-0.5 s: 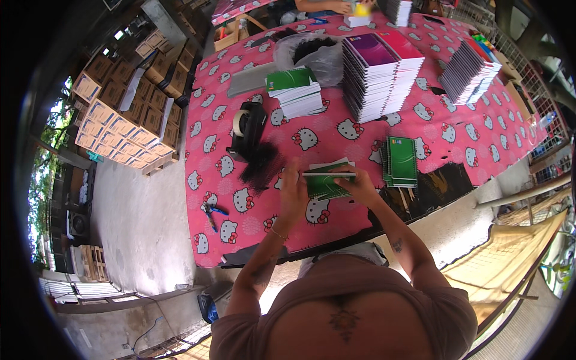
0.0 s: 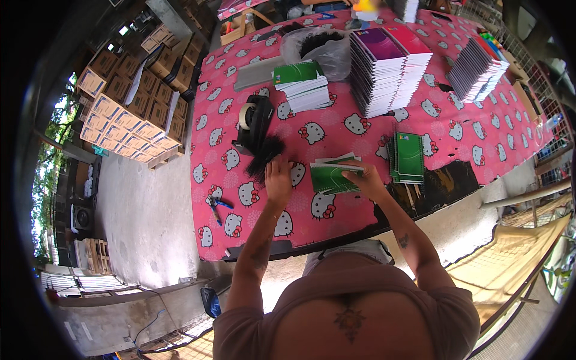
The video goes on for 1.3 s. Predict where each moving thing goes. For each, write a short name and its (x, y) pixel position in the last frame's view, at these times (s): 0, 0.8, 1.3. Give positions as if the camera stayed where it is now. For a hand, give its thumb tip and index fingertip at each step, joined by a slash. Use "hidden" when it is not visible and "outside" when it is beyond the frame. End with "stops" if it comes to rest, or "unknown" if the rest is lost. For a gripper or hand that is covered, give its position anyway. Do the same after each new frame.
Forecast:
black spiral binding coil: hidden (280, 169) (294, 163)
left hand: (290, 163)/(287, 159) (304, 169)/(303, 169) (313, 169)/(312, 162)

